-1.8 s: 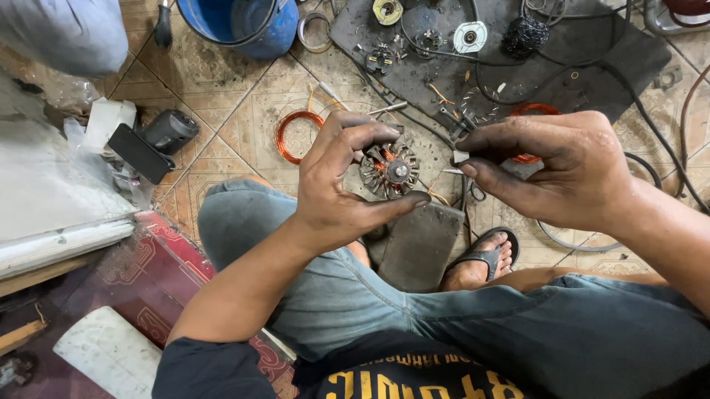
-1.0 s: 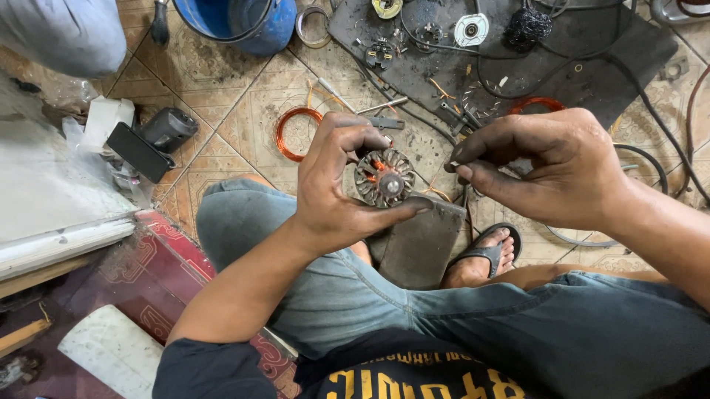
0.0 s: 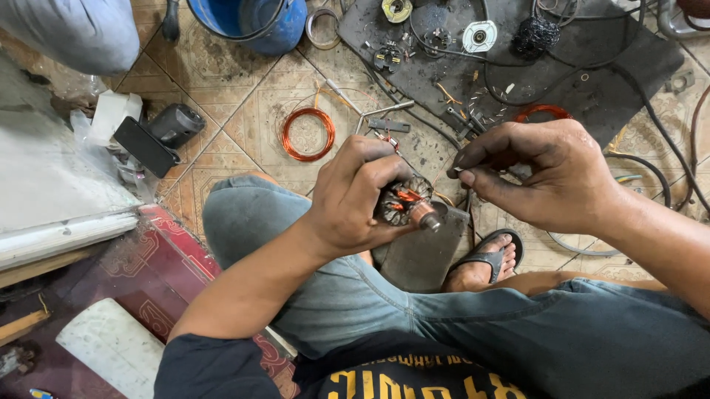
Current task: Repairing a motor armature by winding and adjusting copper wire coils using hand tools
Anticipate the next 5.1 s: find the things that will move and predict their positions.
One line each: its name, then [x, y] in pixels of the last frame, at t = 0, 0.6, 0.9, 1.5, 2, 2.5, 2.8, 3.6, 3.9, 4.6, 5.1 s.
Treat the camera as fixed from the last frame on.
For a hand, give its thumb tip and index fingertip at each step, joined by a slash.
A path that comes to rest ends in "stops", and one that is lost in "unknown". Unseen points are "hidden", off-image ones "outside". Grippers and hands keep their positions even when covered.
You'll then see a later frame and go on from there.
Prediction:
motor armature with copper windings: [406, 201] [409, 200] [406, 200] [397, 160] [428, 175] [422, 177] [432, 196] [433, 195] [434, 194] [432, 196] [412, 176]
left hand: [434, 203]/[406, 164] [436, 204]/[413, 162] [435, 204]/[406, 163] [410, 203]/[409, 121] [437, 222]/[434, 144] [436, 226]/[428, 144] [440, 210]/[438, 166] [440, 204]/[434, 167] [441, 207]/[427, 168] [436, 226]/[424, 171] [420, 216]/[403, 140]
right hand: [473, 179]/[475, 168] [470, 177]/[471, 166] [468, 177]/[469, 167] [463, 181]/[463, 173] [479, 157]/[479, 149] [473, 168]/[474, 155] [476, 168]/[478, 154] [473, 165]/[478, 150] [473, 165]/[477, 152] [473, 167]/[477, 152] [481, 158]/[480, 142]

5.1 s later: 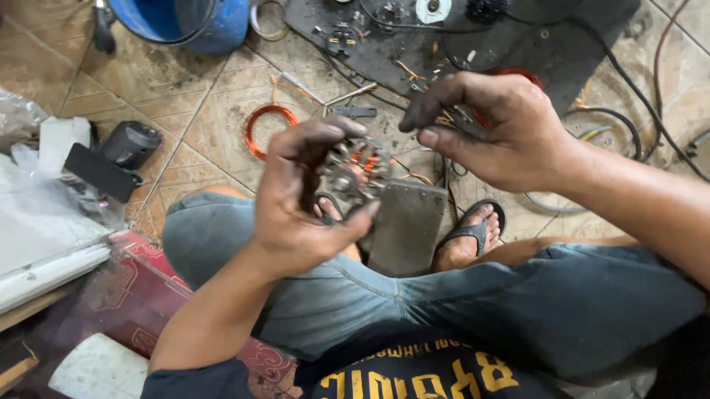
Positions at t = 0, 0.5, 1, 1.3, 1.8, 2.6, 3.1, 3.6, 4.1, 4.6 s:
motor armature with copper windings: [355, 170] [307, 146] [231, 99] [232, 91] [225, 81] [250, 134] [356, 186] [370, 191] [368, 189] [364, 188]
left hand: [373, 209]/[335, 134] [305, 189]/[289, 101] [222, 113]/[212, 62] [222, 121]/[220, 50] [210, 110]/[209, 44] [254, 151]/[239, 77] [378, 209]/[334, 151] [387, 217]/[358, 165] [393, 217]/[355, 161] [395, 210]/[362, 156]
right hand: [429, 136]/[425, 120] [441, 106]/[438, 96] [411, 148]/[410, 148] [413, 149]/[410, 148] [419, 153]/[414, 152] [417, 167]/[413, 166] [419, 155]/[414, 147] [404, 165]/[400, 158] [402, 172]/[394, 161] [399, 176]/[390, 166]

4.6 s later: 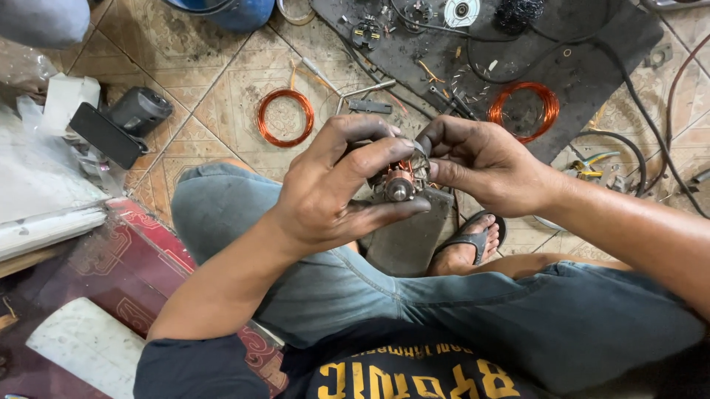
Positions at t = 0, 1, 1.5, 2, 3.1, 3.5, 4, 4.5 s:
motor armature with copper windings: [401, 176] [402, 177] [388, 171] [381, 172] [386, 191] [387, 193] [384, 191] [386, 184]
left hand: [425, 203]/[407, 143] [422, 202]/[402, 139] [424, 202]/[389, 130] [426, 211]/[375, 129] [418, 212]/[388, 151] [426, 223]/[390, 158] [428, 231]/[386, 155] [430, 229]/[387, 149]
right hand: [428, 172]/[419, 162] [435, 183]/[426, 172] [426, 184]/[424, 173] [423, 191]/[423, 182] [435, 190]/[426, 178] [429, 193]/[416, 177] [436, 176]/[426, 165] [427, 200]/[425, 197]

